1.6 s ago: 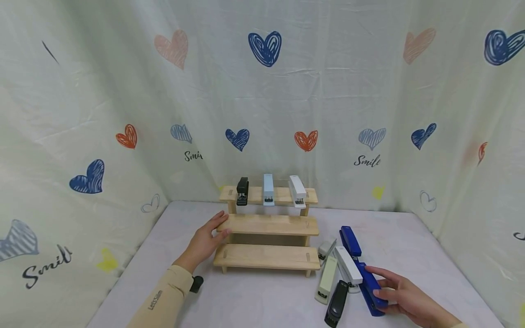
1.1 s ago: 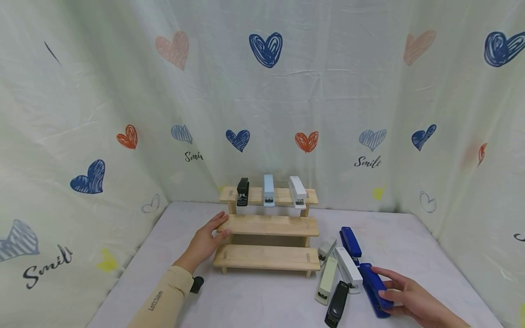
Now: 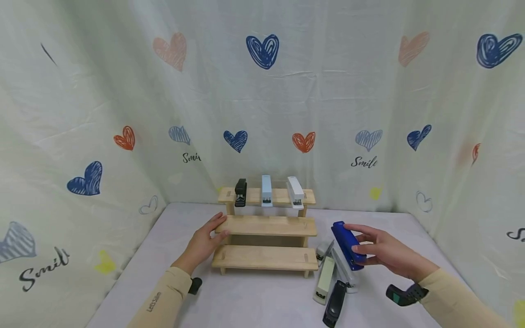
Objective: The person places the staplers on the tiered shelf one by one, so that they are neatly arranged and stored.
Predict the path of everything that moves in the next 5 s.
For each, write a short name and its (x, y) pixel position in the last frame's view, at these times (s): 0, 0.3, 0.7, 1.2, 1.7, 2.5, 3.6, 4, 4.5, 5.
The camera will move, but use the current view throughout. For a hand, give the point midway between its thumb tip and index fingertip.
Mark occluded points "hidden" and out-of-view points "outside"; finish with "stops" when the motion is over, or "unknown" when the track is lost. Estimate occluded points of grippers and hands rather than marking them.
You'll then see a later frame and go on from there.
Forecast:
dark blue stapler: (348, 245) (321, 242) (287, 239) (257, 233) (244, 228) hidden (238, 225) stops
right hand: (348, 239) (320, 234) (285, 231) (252, 227) (240, 225) unknown

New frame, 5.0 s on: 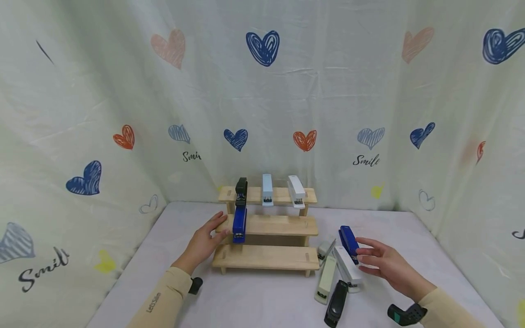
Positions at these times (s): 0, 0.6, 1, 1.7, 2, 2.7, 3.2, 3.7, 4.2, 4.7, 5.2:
white stapler: (348, 266) (348, 266) (348, 267) (347, 267) (347, 266) (347, 267) (347, 267) (347, 268) (349, 265) (350, 255) (334, 247)
right hand: (357, 250) (355, 265) (350, 266) (347, 266) (347, 266) (347, 266) (348, 267) (349, 266) (352, 263) (352, 252) (336, 246)

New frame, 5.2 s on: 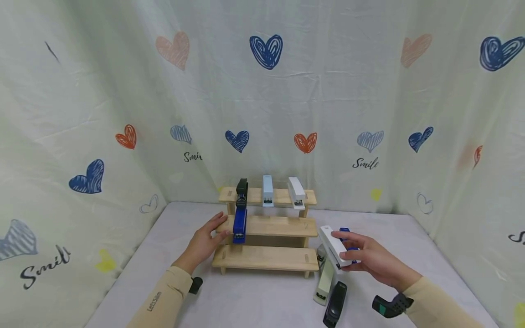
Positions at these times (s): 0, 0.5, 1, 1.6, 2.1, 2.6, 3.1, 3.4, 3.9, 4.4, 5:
white stapler: (335, 247) (326, 242) (288, 237) (271, 230) (268, 229) stops
right hand: (336, 247) (325, 240) (287, 232) (267, 225) stops

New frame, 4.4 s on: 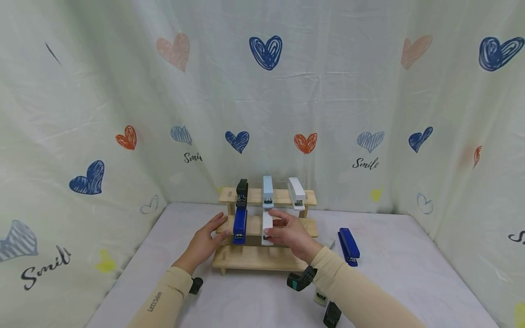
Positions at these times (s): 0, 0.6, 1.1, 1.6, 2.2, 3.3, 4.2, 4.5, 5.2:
right hand: (264, 223) (297, 227) (359, 240) (351, 244) (349, 244) (350, 244) (350, 244) (350, 244) (354, 244)

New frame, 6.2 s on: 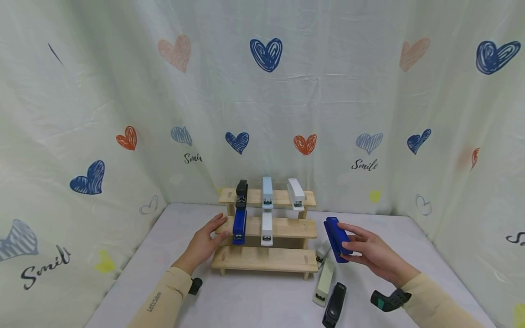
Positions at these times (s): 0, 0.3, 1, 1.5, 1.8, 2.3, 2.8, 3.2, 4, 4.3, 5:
dark blue stapler: (338, 240) (325, 237) (301, 232) (299, 230) stops
right hand: (340, 235) (327, 233) (300, 227) (299, 226) (298, 225) (298, 224) (298, 224) (298, 224) (318, 227) (329, 240) (328, 243)

